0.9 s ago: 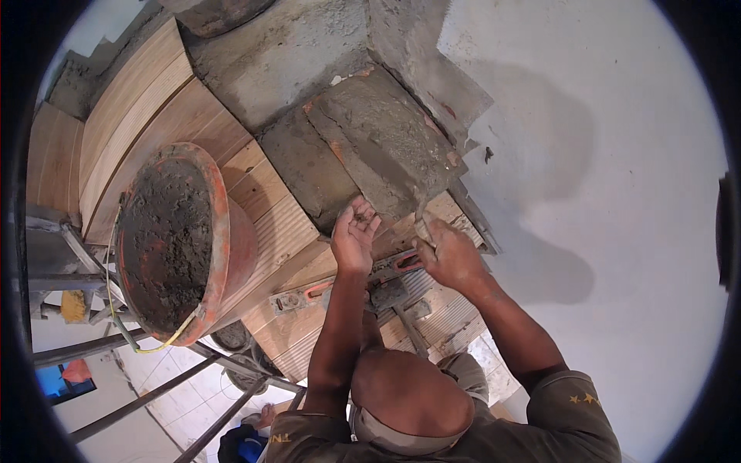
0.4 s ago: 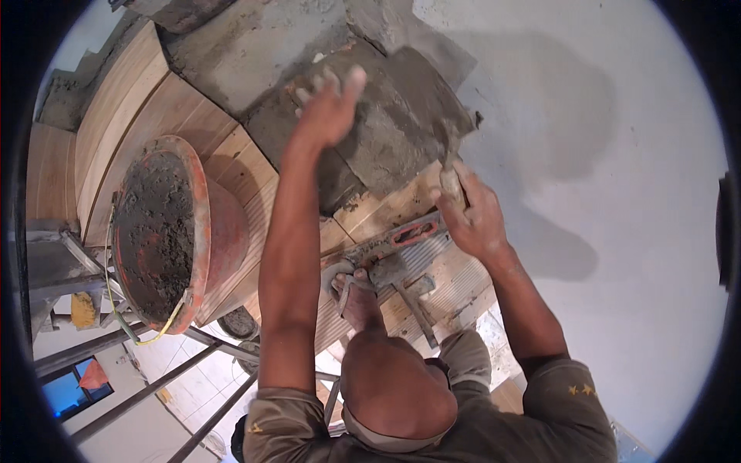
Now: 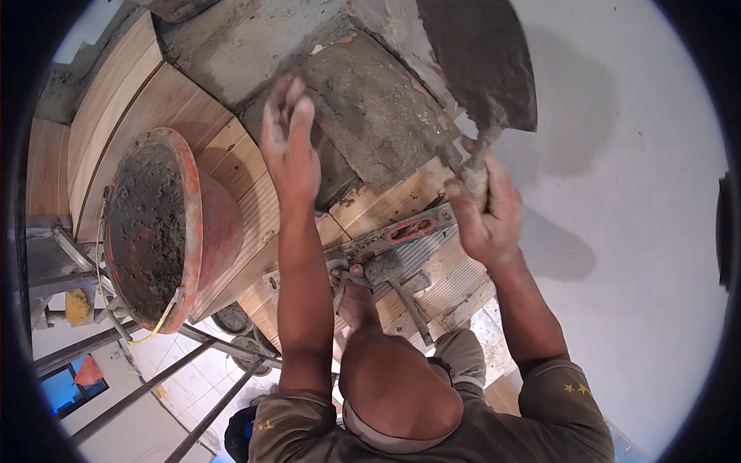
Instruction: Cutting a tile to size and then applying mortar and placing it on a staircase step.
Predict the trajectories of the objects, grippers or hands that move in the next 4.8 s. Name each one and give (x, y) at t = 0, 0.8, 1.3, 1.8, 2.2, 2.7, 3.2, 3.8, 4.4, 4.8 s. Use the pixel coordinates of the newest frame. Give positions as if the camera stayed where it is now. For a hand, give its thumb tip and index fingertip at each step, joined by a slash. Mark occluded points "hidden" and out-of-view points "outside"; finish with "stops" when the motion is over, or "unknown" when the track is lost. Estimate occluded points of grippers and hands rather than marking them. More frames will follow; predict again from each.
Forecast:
wooden-handled mortar trowel: (486, 95) (476, 206) (440, 212) (435, 176) (435, 188) (433, 175) (430, 194) (386, 212) (425, 180) (404, 199)
left hand: (305, 101)/(287, 86) (396, 210)/(392, 200) (387, 203)/(383, 191) (344, 239)/(338, 227) (351, 240)/(345, 231) (357, 248)/(353, 236) (357, 254)/(347, 242) (360, 257)/(349, 243) (358, 259)/(345, 245) (358, 260)/(342, 244)
right hand: (449, 181)/(464, 148) (469, 252)/(472, 247) (440, 220)/(437, 229) (435, 177)/(428, 182) (438, 203)/(436, 205) (434, 178)/(431, 189) (442, 205)/(435, 209) (393, 226)/(392, 232) (436, 183)/(431, 193) (412, 202)/(410, 215)

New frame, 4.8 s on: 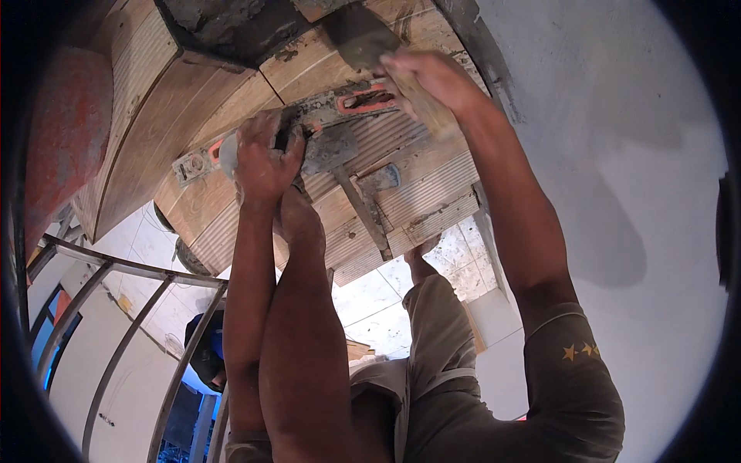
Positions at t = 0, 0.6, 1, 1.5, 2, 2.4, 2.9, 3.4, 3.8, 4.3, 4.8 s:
wooden-handled mortar trowel: (374, 51) (431, 29) (404, 62) (319, 81) (344, 82) (340, 109) hidden outside outside (68, 78) (57, 89)
left hand: (296, 138)/(276, 114) (299, 140)/(279, 113) (302, 139)/(284, 115) (298, 139)/(284, 116) (298, 138)/(283, 116) (298, 140)/(282, 118) (306, 139)/(286, 116) (308, 140)/(289, 115) (304, 133)/(282, 111) (306, 133)/(285, 113) (278, 48)/(296, 44)
right hand: (386, 56)/(381, 78) (449, 36)/(433, 48) (423, 81)/(414, 94) (307, 96)/(312, 115) (338, 110)/(338, 120) (355, 163)/(345, 152) (160, 131)/outside (216, 47)/outside (248, 45)/(271, 3) unknown

